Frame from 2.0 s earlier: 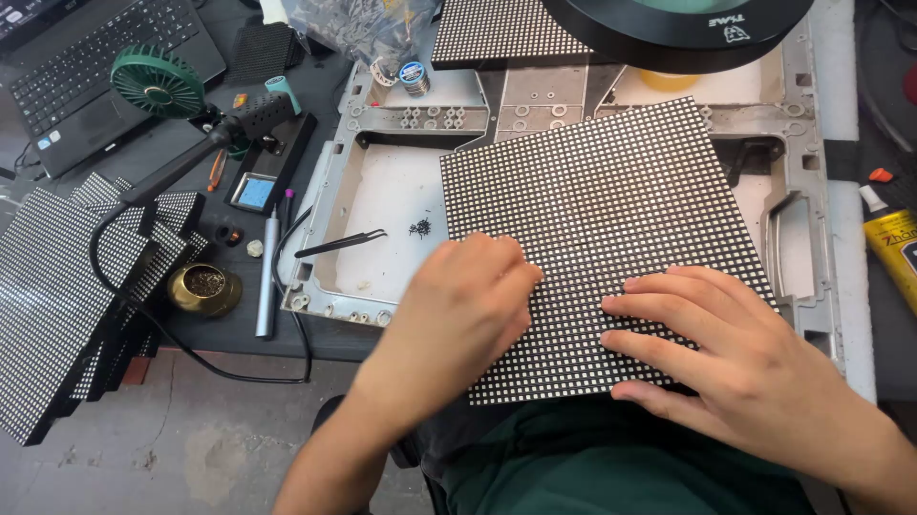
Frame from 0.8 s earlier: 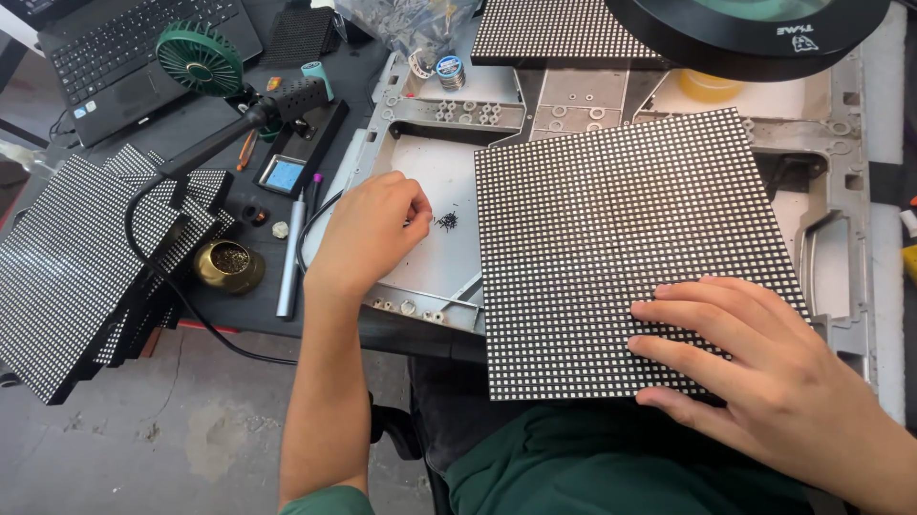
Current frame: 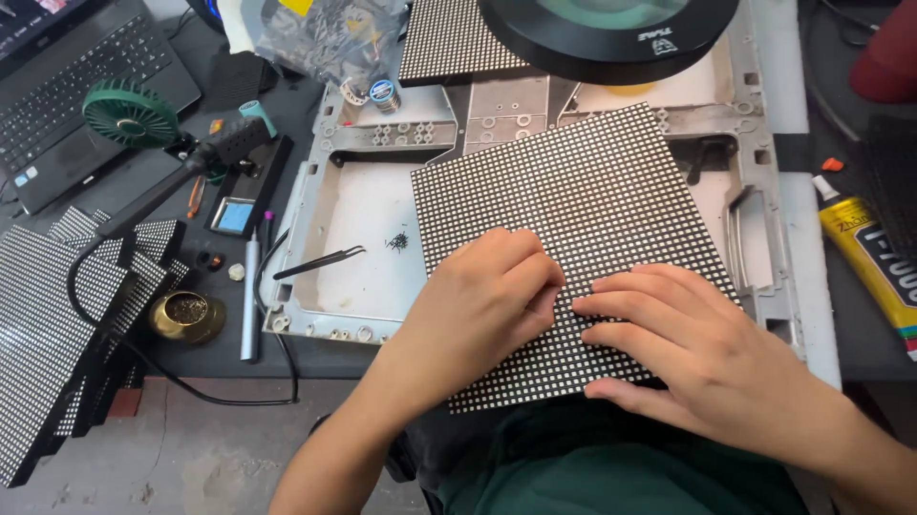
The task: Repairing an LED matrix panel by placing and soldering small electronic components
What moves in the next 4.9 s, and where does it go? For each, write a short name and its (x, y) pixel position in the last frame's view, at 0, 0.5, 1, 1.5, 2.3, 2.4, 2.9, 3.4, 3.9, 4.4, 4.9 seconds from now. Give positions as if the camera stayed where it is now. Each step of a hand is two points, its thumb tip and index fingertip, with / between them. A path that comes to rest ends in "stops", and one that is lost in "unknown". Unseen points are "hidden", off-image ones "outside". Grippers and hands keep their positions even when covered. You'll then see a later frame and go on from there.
left hand: (550, 287)/(542, 286) (559, 290)/(543, 299) (541, 298)/(545, 318) (545, 301)/(548, 305) (540, 310)/(560, 295) (538, 309)/(558, 295) (399, 224)/(398, 204) (375, 240)/(384, 232) (371, 236)/(376, 238) (371, 223)/(366, 228) (549, 247)/(534, 251)

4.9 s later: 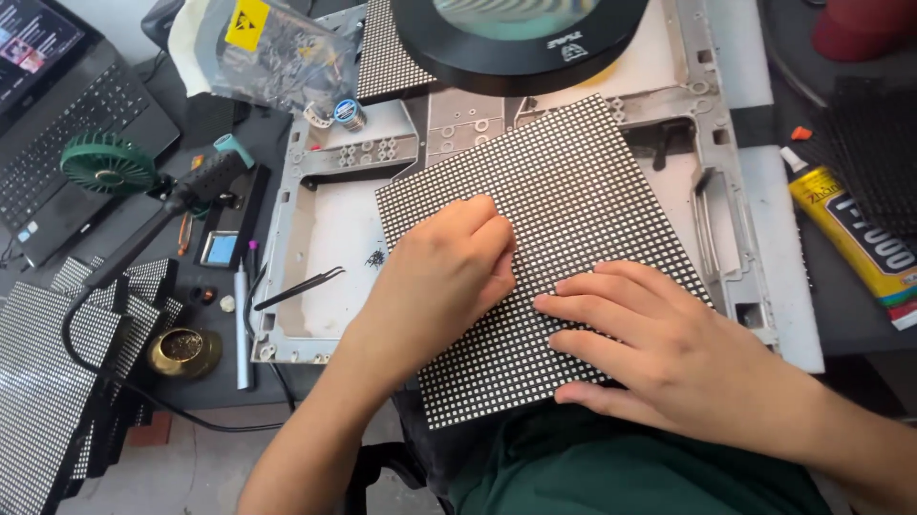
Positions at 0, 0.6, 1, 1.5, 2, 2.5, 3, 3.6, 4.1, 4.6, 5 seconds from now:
left hand: (505, 253)/(489, 259) (508, 255)/(499, 261) (509, 261)/(497, 275) (495, 256)/(487, 262) (346, 259)/(352, 250) (350, 261)/(353, 263) (352, 261)/(353, 265) (333, 265)/(326, 265) (288, 268)/(306, 263) (306, 315)/(319, 289) (385, 382)/(382, 336)
right hand: (553, 395)/(559, 347) (561, 397)/(567, 344) (561, 395)/(567, 342) (559, 392)/(565, 344) (541, 396)/(543, 344) (539, 399)/(533, 346) stops

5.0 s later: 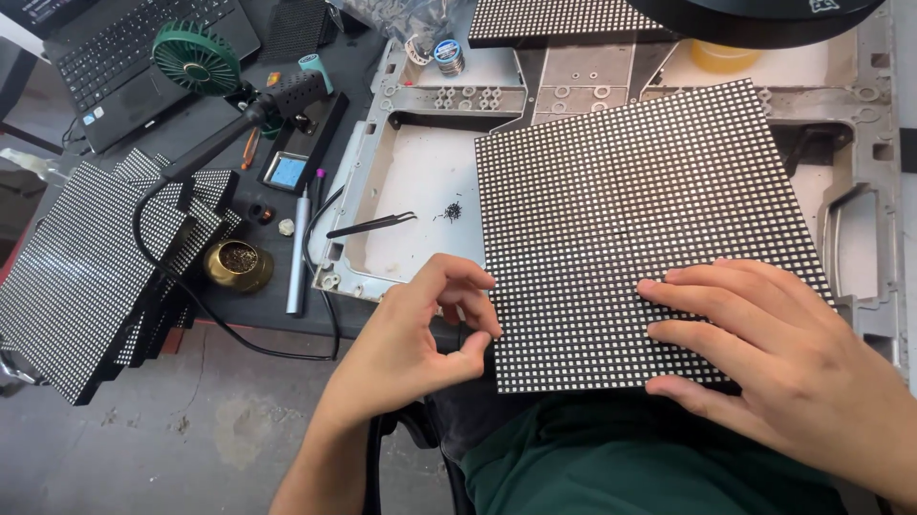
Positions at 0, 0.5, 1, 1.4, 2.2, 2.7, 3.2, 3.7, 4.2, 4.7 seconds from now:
left hand: (479, 338)/(490, 290) (489, 341)/(482, 315) (483, 339)/(484, 300) (488, 333)/(485, 300) (495, 343)/(491, 311) (490, 342)/(497, 320) (492, 340)/(501, 328) (495, 341)/(503, 309) (487, 344)/(501, 310) (491, 351)/(503, 316)

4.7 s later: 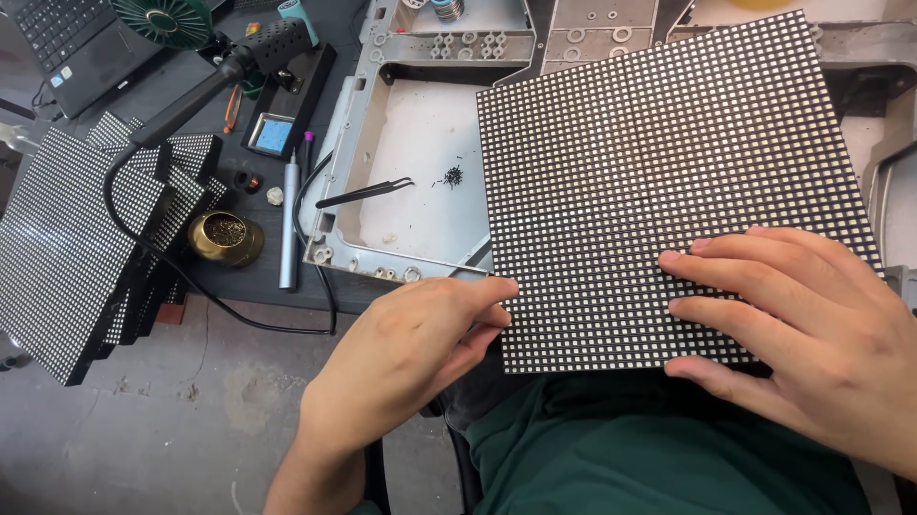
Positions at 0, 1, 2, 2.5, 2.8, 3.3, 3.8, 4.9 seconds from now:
black and blue soldering iron: (192, 100) (192, 100) (192, 100) (192, 100) (192, 100) (192, 100) (197, 90) (284, 293)
left hand: (493, 331)/(506, 294) (489, 325)/(509, 290) (604, 461)/(577, 478) (591, 473)/(583, 472) unknown
right hand: (665, 364)/(677, 309) (665, 364)/(677, 309) (666, 410)/(670, 360) (696, 497)/(636, 476) (703, 481)/(643, 450) (697, 421)/(692, 403) (666, 381)/(646, 362) (643, 380)/(658, 380)

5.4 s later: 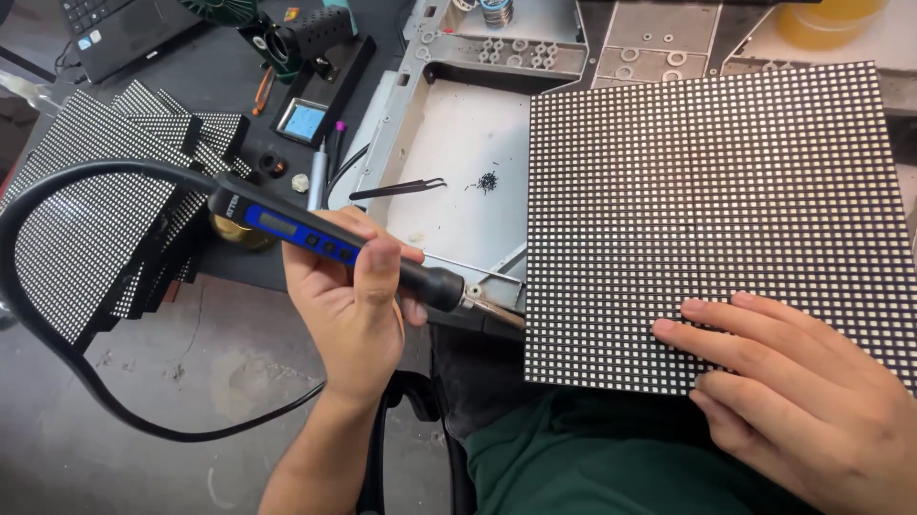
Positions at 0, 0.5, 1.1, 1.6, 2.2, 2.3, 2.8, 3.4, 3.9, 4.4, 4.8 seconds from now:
black and blue soldering iron: (358, 255) (361, 249) (345, 260) (363, 247) (367, 247) (367, 250) (374, 258) (366, 265) (267, 273) (119, 174) (171, 79)
left hand: (381, 237)/(358, 235) (387, 228)/(367, 233) (391, 248)/(359, 237) (418, 237)/(380, 228) (425, 238)/(387, 229) (429, 241)/(388, 231) (446, 250)/(395, 240) (442, 259)/(390, 242) (314, 261)/(279, 238) (107, 153)/(106, 146) (159, 68)/(155, 64)

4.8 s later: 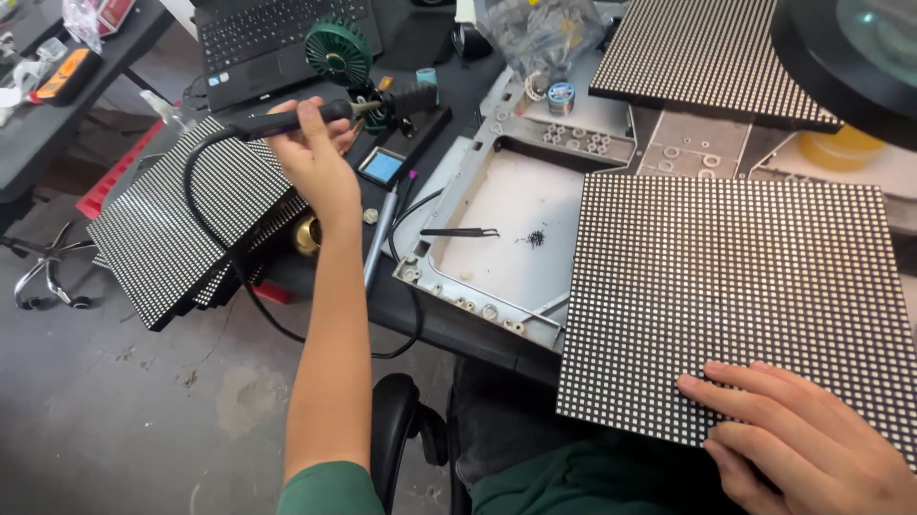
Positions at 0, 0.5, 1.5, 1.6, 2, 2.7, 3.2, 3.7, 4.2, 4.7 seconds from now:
black and blue soldering iron: (301, 119) (338, 118) (337, 127) stops
left hand: (303, 111)/(298, 107) (350, 111)/(341, 107) outside/(752, 490) outside/(753, 485) outside/(726, 505) (570, 352)/(566, 350) (566, 358)/(568, 354) (569, 357)/(572, 352) (556, 361)/(573, 347) (495, 248)/(503, 242)
right hand: (709, 436)/(705, 424) (701, 443)/(708, 436) (763, 479)/(719, 433) (759, 478)/(716, 443) outside/(719, 503) (678, 466)/(685, 422) (689, 440)/(683, 409) stops

